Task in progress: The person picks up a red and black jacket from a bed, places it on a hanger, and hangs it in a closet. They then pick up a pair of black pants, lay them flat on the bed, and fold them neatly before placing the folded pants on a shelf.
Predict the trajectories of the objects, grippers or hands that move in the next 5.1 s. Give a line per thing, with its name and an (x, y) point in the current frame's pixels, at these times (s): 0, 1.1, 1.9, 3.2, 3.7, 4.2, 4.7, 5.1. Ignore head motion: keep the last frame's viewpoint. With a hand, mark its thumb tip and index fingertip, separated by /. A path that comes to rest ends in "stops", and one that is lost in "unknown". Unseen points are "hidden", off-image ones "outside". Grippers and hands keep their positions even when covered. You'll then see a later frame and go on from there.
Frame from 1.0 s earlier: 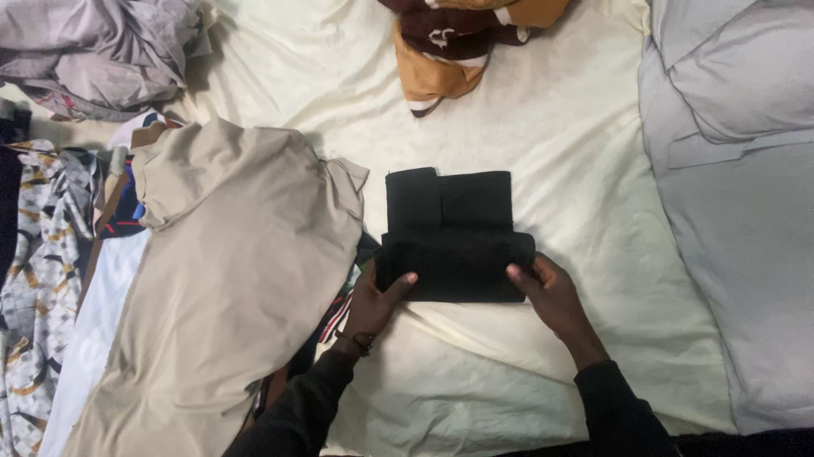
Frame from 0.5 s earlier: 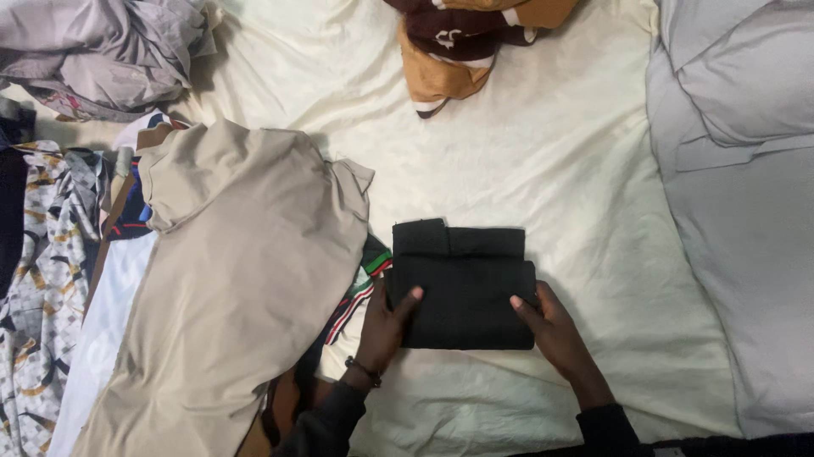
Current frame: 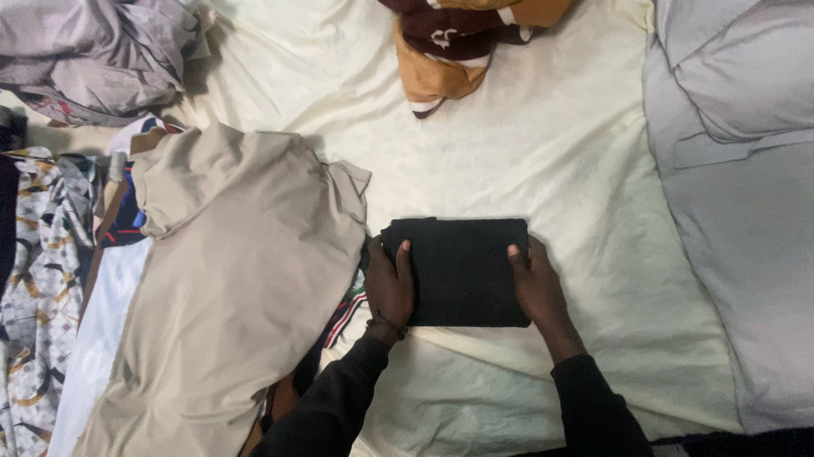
folded black pants: (459, 272) (454, 324) outside outside outside outside outside outside
left hand: (405, 244)/(386, 239) (424, 300)/(405, 301) (475, 423)/(486, 399) outside outside outside outside outside
right hand: (512, 246)/(526, 239) (493, 309)/(503, 313) outside outside outside outside outside outside

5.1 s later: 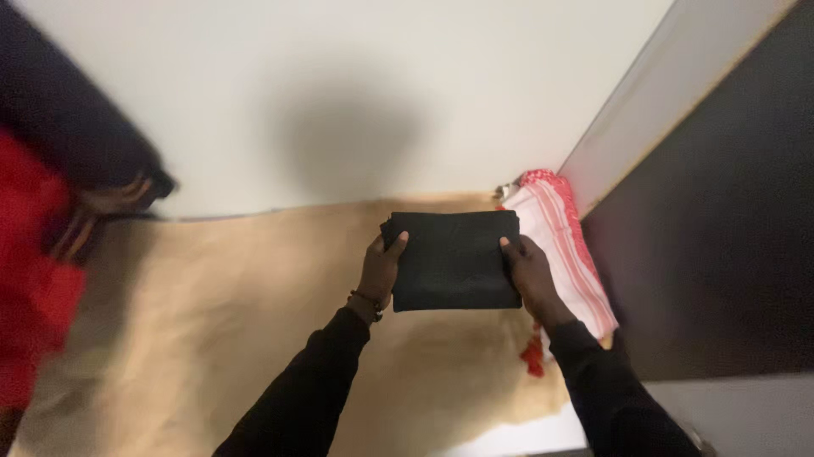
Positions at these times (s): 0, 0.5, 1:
folded black pants: (454, 260) (449, 186) (447, 178)
left hand: (405, 234)/(410, 238) (412, 166)/(412, 173) (443, 184)/(426, 161)
right hand: (503, 238)/(500, 243) (493, 163)/(503, 153) (457, 169)/(472, 149)

